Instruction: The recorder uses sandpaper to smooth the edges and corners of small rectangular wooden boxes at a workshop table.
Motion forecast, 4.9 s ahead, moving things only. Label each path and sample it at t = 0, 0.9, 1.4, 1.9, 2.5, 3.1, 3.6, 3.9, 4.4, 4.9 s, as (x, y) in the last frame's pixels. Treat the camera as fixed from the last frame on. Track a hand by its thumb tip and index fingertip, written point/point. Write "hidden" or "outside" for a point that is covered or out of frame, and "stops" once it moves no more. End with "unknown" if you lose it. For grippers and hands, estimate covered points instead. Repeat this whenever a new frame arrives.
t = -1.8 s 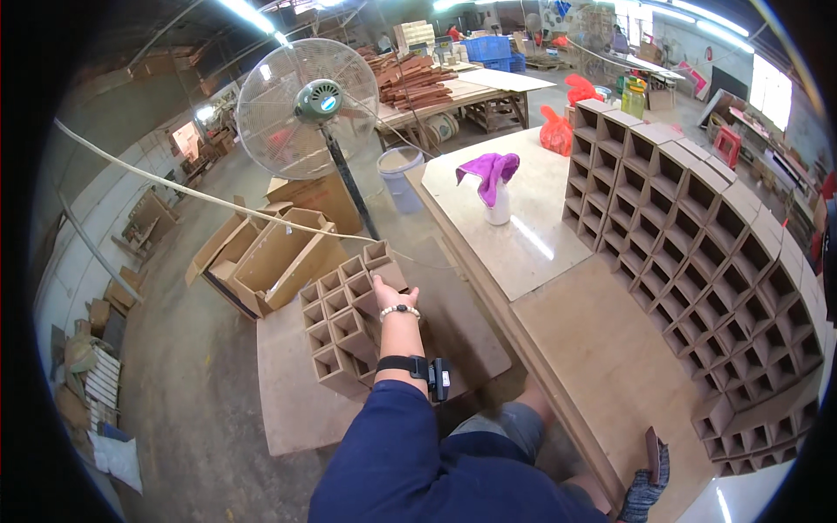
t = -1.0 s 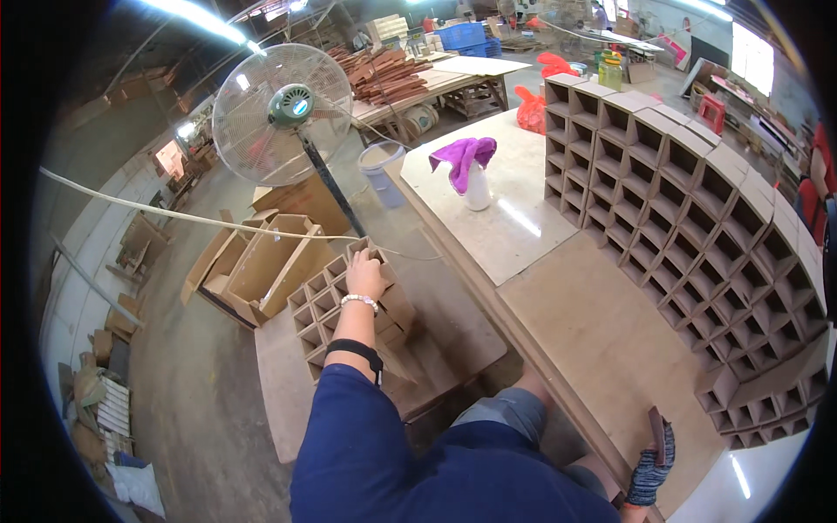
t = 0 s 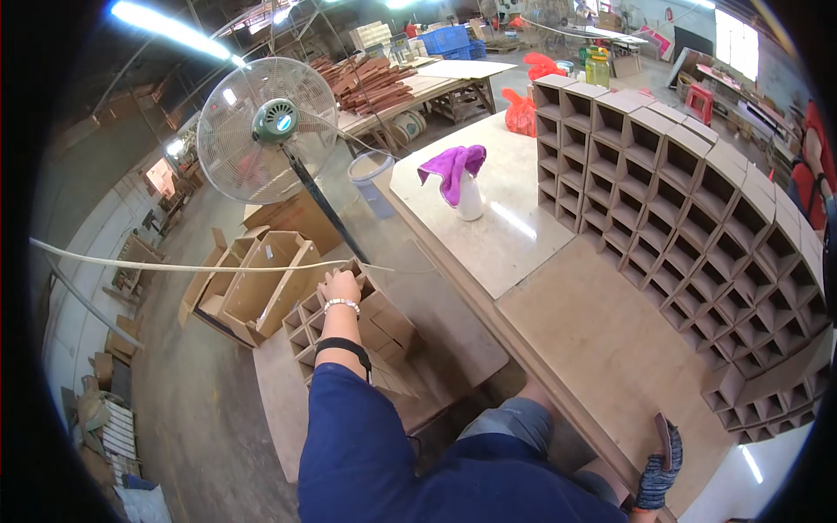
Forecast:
sandpaper sheet: (668, 441) (676, 448) (677, 456) (679, 461) (681, 464) (661, 427) (642, 432) (641, 436) (646, 431) (628, 450)
small open-ended wooden box: (723, 387) (723, 387) (723, 387) (715, 370) (620, 368) (628, 412) stops
left hand: (359, 288)/(351, 280) (485, 268)/(483, 247) (724, 387)/(725, 378) (718, 383)/(710, 394) (612, 371)/(622, 364) (619, 392)/(625, 396) (618, 397)/(627, 399) (621, 403)/(628, 406) (614, 437)/(617, 432) (612, 449)/(605, 446)

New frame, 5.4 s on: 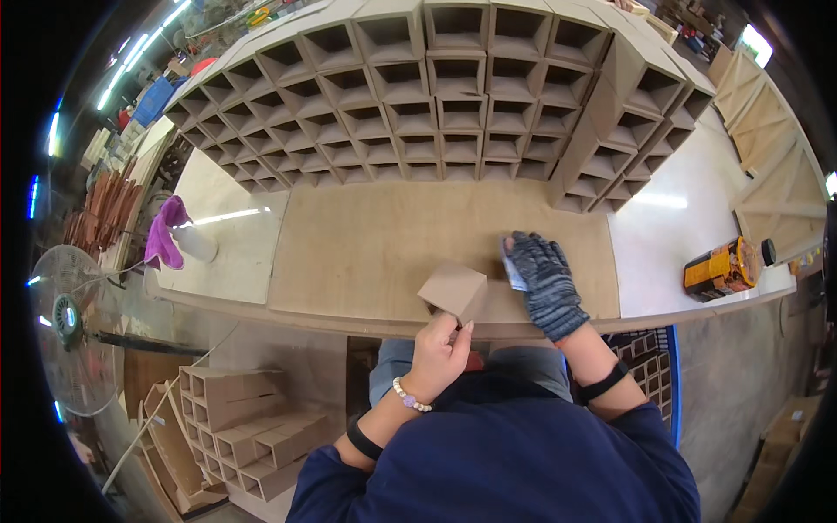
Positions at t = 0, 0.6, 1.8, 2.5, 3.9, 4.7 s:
sandpaper sheet: (514, 269) (489, 292) (491, 300) (489, 302) (508, 280) (518, 269)
small open-ended wooden box: (452, 292) (441, 292) (448, 311) (448, 278) (460, 327) (459, 289)
left hand: (468, 328)/(463, 325) (446, 312)/(446, 306) (421, 296)/(445, 286) (433, 294)/(446, 281) (438, 306)/(457, 302) (474, 320)/(457, 333)
right hand: (509, 272)/(501, 250) (494, 282)/(474, 256) (498, 301)/(475, 287) (505, 295)/(487, 269) (500, 299)/(481, 271) (524, 268)/(519, 238)

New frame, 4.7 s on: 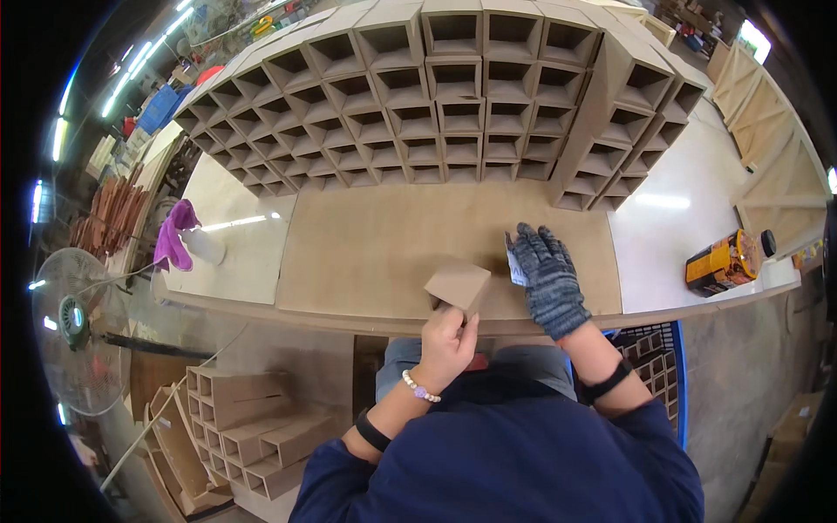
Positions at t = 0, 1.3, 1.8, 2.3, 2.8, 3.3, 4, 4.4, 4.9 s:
sandpaper sheet: (515, 265) (520, 284) (498, 315) (499, 314) (475, 357) (525, 254) (517, 271) (504, 282) (478, 315)
small open-ended wooden box: (458, 286) (459, 296) (460, 288) (455, 288) (436, 261) (462, 292) (457, 302) (459, 309) (444, 293)
left hand: (474, 316)/(457, 330) (476, 321)/(475, 316) (477, 319)/(479, 303) (471, 317)/(476, 304) (453, 291)/(451, 287) (471, 323)/(476, 308) (468, 326)/(471, 311) (466, 324)/(468, 314) (470, 331)/(468, 332)
right hand: (521, 264)/(515, 235) (524, 286)/(511, 263) (495, 321)/(480, 295) (498, 319)/(483, 284) (482, 354)/(456, 328) (529, 257)/(520, 226) (521, 270)/(510, 241) (510, 286)/(502, 253) (495, 311)/(476, 277)

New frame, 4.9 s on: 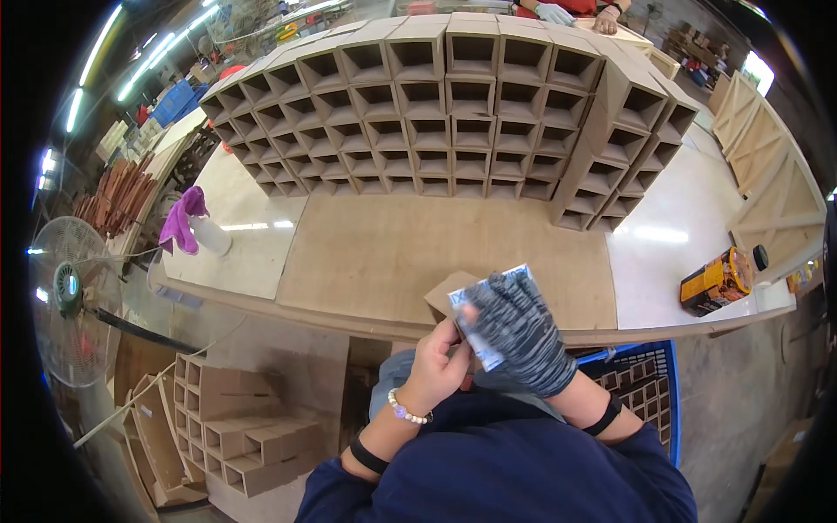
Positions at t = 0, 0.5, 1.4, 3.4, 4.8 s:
sandpaper sheet: (481, 320) (511, 286) (494, 298) (478, 322) (511, 284)
left hand: (472, 338)/(470, 339) (465, 338)/(460, 340) (458, 328)/(449, 311) (468, 336)/(457, 342) (476, 345)/(470, 330)
right hand: (498, 318)/(483, 282) (518, 289)/(511, 258) (497, 310)/(496, 258) (487, 324)/(472, 297) (506, 287)/(498, 260)

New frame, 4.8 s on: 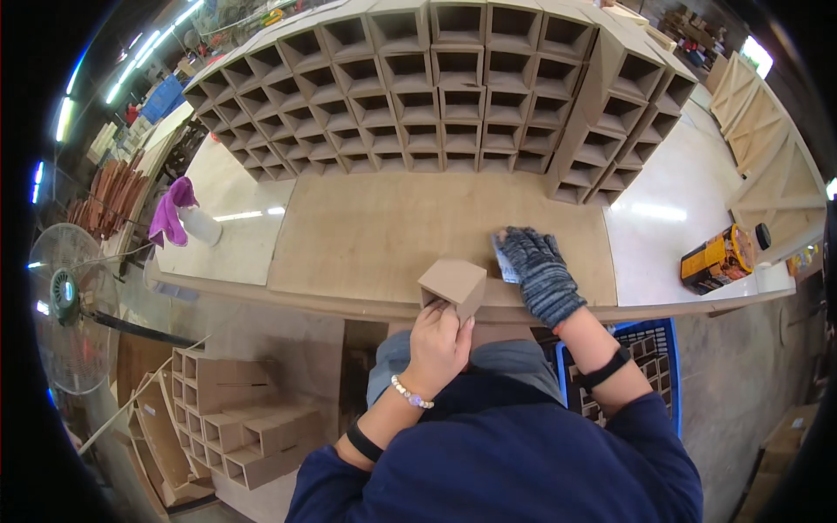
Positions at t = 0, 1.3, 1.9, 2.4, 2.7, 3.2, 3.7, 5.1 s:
sandpaper sheet: (505, 261) (530, 237) (493, 264) (455, 305) (467, 291) (452, 329) (467, 309) (477, 300)
small open-ended wooden box: (452, 288) (428, 292) (452, 305) (427, 292) (424, 291) (422, 310) (443, 339) (431, 327)
left hand: (471, 325)/(463, 309) (423, 298)/(430, 283) (426, 305)/(443, 296) (414, 317)/(429, 294) (410, 321)/(427, 293) (410, 311)/(431, 303) (421, 316)/(446, 314) (404, 348)/(423, 318)
right hand: (500, 264)/(491, 237) (534, 270)/(546, 213) (493, 279)/(480, 244) (467, 300)/(450, 261) (478, 288)/(457, 253) (464, 342)/(433, 325) (479, 320)/(456, 302) (479, 297)/(462, 268)

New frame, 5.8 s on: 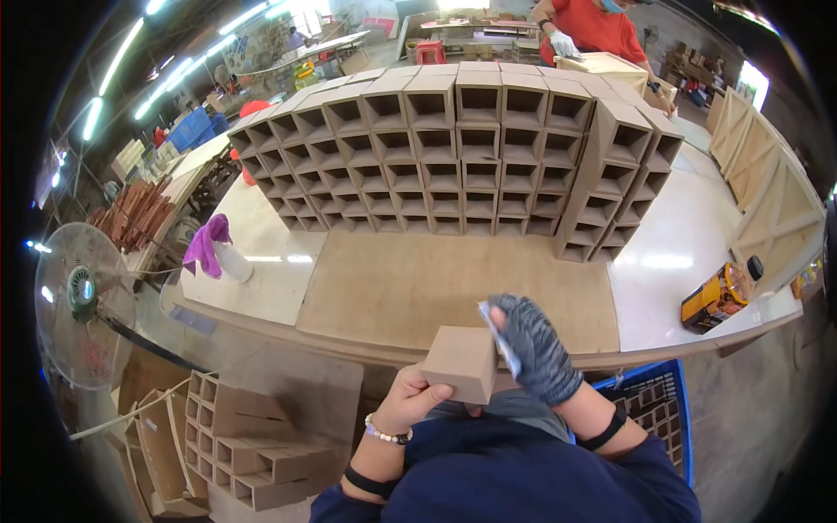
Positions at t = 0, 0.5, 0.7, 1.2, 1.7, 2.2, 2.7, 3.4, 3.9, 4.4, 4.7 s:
sandpaper sheet: (501, 337) (522, 350) (505, 335) (547, 295) (542, 299) (548, 312) (569, 301) (544, 297) (505, 324) (545, 294) (541, 301)
small open-ended wooden box: (460, 363) (478, 368) (473, 392) (476, 338) (469, 340) (453, 304) (458, 303) (473, 324) (461, 321) (438, 319) (431, 321)
left hand: (445, 394)/(461, 370) (482, 392)/(488, 374) (465, 419)/(471, 375) (468, 374)/(473, 364) (461, 377)/(466, 367) (454, 316)/(446, 282) (462, 333)/(436, 290) (478, 350)/(446, 303) (469, 357)/(470, 336) (421, 333)/(420, 307) (393, 326)/(439, 321)
right hand: (500, 348)/(489, 317) (520, 342)/(505, 305) (511, 336)/(492, 311) (551, 311)/(540, 269) (548, 307)/(534, 276) (560, 323)/(542, 292) (578, 335)/(567, 289) (548, 301)/(538, 272) (518, 318)/(504, 293) (555, 307)/(541, 279) (554, 318)/(538, 288)

